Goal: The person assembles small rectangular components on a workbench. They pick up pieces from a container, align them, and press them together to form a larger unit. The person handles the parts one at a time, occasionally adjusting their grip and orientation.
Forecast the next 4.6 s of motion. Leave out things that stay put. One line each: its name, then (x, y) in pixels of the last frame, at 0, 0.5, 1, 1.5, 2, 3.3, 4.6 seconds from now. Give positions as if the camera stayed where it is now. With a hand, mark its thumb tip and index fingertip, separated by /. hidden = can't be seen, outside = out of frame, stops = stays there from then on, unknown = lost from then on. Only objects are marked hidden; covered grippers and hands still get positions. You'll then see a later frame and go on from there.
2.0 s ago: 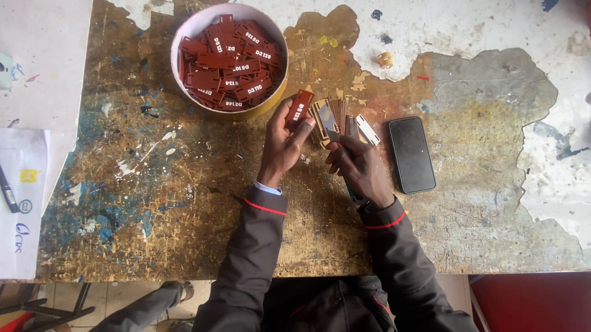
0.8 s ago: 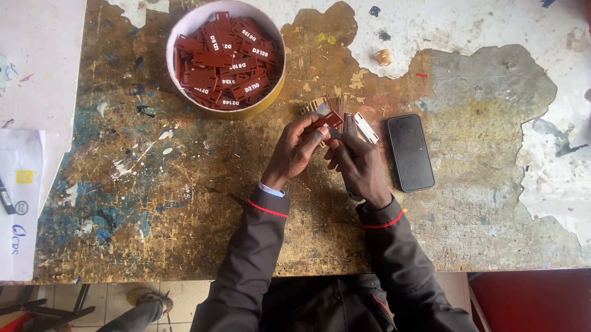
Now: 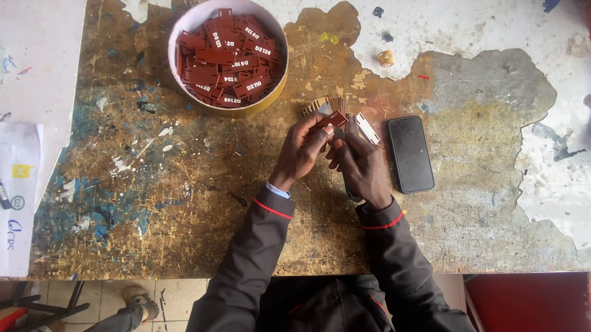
red tag marked D5 125: (331, 122) (332, 123) (329, 125) (331, 125) (332, 126) (301, 110) (320, 114)
left hand: (332, 129)/(337, 128) (334, 130)/(340, 130) (332, 131)/(337, 131) (332, 131)/(338, 130) (330, 131)/(335, 134) (320, 119)/(312, 105) (322, 116)/(334, 110)
right hand: (338, 139)/(330, 151) (337, 141)/(332, 151) (334, 143)/(329, 156) (336, 141)/(330, 154) (336, 143)/(331, 156) (336, 143)/(329, 157) (348, 137)/(345, 130)

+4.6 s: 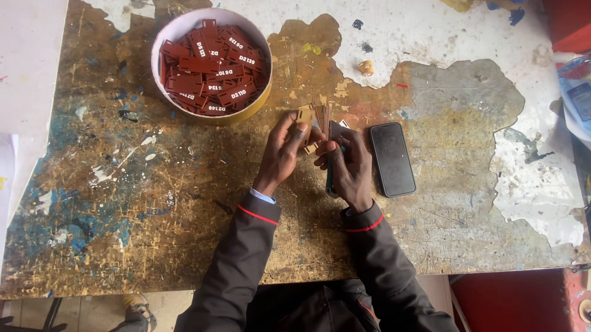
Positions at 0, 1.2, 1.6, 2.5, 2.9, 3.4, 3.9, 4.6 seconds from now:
red tag marked D5 125: (304, 122) (315, 134) stops
left hand: (306, 124)/(317, 117) (322, 139)/(326, 139) (326, 138)/(330, 139) (327, 140)/(331, 142) (326, 139)/(329, 142) (327, 140)/(330, 143) (325, 137)/(330, 136) (321, 134)/(326, 136)
right hand: (331, 143)/(328, 137) (327, 141)/(319, 154) stops

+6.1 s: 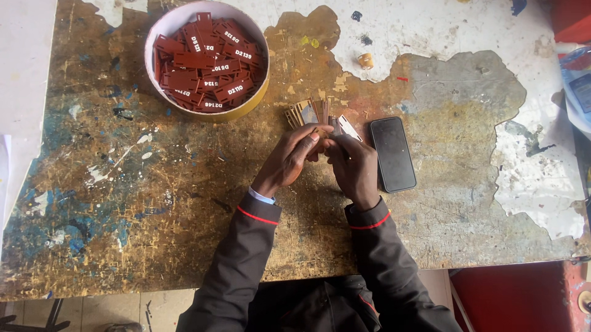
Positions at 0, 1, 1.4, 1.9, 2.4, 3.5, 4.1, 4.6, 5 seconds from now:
red tag marked D5 125: (320, 133) (320, 133) (312, 134) (305, 132) (301, 132) (287, 122) (289, 123) (297, 117) (295, 113)
teal utility knife: (340, 170) (338, 163) (336, 160) (337, 162) (336, 162) (346, 175) (363, 143) (359, 144) (351, 152)
tan backing paper strip: hidden (317, 136) (310, 142) (304, 147) (305, 150) (334, 130) (378, 75) (359, 82) (344, 87)
left hand: (317, 135)/(335, 130) (316, 127)/(328, 139) (308, 123)/(324, 131) (303, 120)/(321, 125) (299, 121)/(314, 126) (280, 108)/(301, 111) (284, 110)/(304, 112) (302, 120)/(299, 108) (299, 133)/(290, 99)
right hand: (326, 140)/(324, 144) (324, 143)/(335, 160) (317, 149)/(327, 164) (312, 156)/(317, 163) (313, 158)/(319, 165) (346, 125)/(338, 141) (373, 95)/(381, 80) (362, 97)/(381, 73) (371, 106)/(416, 84)

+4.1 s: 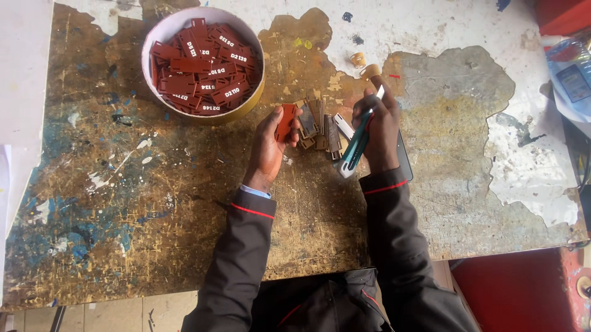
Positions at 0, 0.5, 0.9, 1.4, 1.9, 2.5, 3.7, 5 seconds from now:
round tub of red tags: (203, 65) (203, 65) (203, 65) (203, 65) (203, 65) (202, 65) (201, 118) (201, 118)
red tag marked D5 125: (285, 122) (293, 116) (291, 112) (267, 107) (223, 89) (221, 151) stops
teal utility knife: (358, 139) (355, 140) (347, 148) (332, 143) (329, 143) (329, 139) (333, 129) (324, 155)
tan backing paper strip: (370, 72) (353, 79) (339, 84) stops
left hand: (280, 109)/(300, 110) (298, 118)/(295, 107) (295, 132)/(285, 99) (281, 116)/(273, 102) (256, 103)/(240, 86) (254, 114)/(249, 105) (312, 119)/(300, 88) (305, 127)/(308, 117)
right hand: (367, 91)/(374, 77) (356, 94)/(373, 70) (365, 102)/(407, 78) (316, 135)/(325, 114) (312, 133)/(318, 122) (313, 132)/(319, 121) (315, 127)/(321, 114) (324, 119)/(316, 120)

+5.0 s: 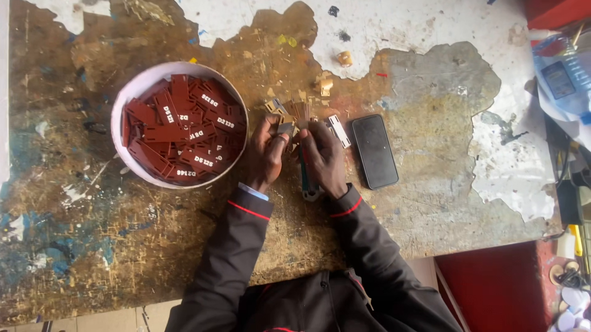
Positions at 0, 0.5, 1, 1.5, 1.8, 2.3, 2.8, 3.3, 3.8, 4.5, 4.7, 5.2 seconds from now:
red tag with paper backing: (284, 130) (282, 130) (285, 131) (284, 131) (284, 132) (282, 130) (283, 132) (284, 131) (284, 128) (291, 134) (296, 136) (297, 134)
left hand: (286, 137)/(289, 127) (285, 128)/(287, 127) (287, 132)/(290, 136) (287, 132)/(291, 135) (289, 133)/(292, 136) (287, 132)/(292, 135) (283, 134)/(296, 127) (281, 139)/(290, 124) (278, 132)/(293, 119) (283, 127)/(300, 125) (294, 134)/(309, 133) (292, 131)/(311, 133)
right hand: (304, 130)/(296, 130) (301, 133)/(294, 135) (296, 136)/(291, 139) (297, 140)/(291, 139) (299, 140)/(292, 140) (295, 141)/(289, 144) (292, 146)/(286, 146) (291, 148)/(284, 151) (313, 131)/(307, 132) (299, 138)/(302, 126) (300, 137)/(301, 129) (301, 138)/(298, 142)

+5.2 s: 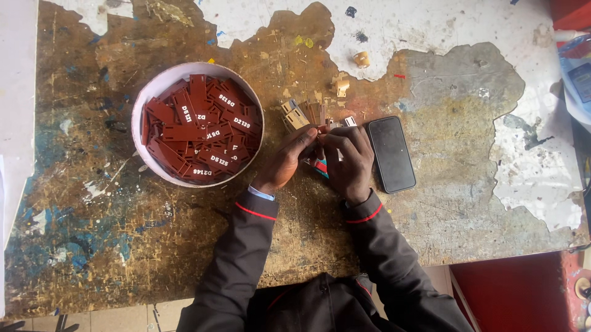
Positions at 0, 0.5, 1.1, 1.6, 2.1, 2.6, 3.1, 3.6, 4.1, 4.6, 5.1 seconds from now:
red tag with paper backing: (319, 132) (311, 133) (305, 127) (294, 127) (294, 127) (296, 124) (290, 121) (296, 129) (310, 132) stops
teal utility knife: (322, 168) (322, 168) (322, 168) (322, 168) (322, 168) (322, 168) (327, 171) (339, 157) (334, 170) stops
tan backing paper strip: hidden (318, 138) (318, 137) (384, 136) (365, 127) (349, 48) stops
left hand: (313, 128)/(332, 131) (310, 125)/(329, 128) (298, 119)/(319, 120) (288, 114)/(310, 112) (283, 112)/(309, 110) (298, 120)/(298, 111) (294, 119)/(289, 109) (302, 129)/(302, 118) (315, 133)/(321, 129) (317, 131)/(320, 134) (315, 132)/(319, 137)
right hand: (324, 136)/(320, 139) (325, 135)/(321, 142) (333, 136)/(326, 144) (380, 121)/(376, 124) (354, 118)/(348, 103) (334, 137)/(328, 130) (316, 177)/(314, 157) (322, 145)/(325, 135) (321, 139)/(317, 140) (321, 139)/(315, 134) (321, 139)/(315, 133)

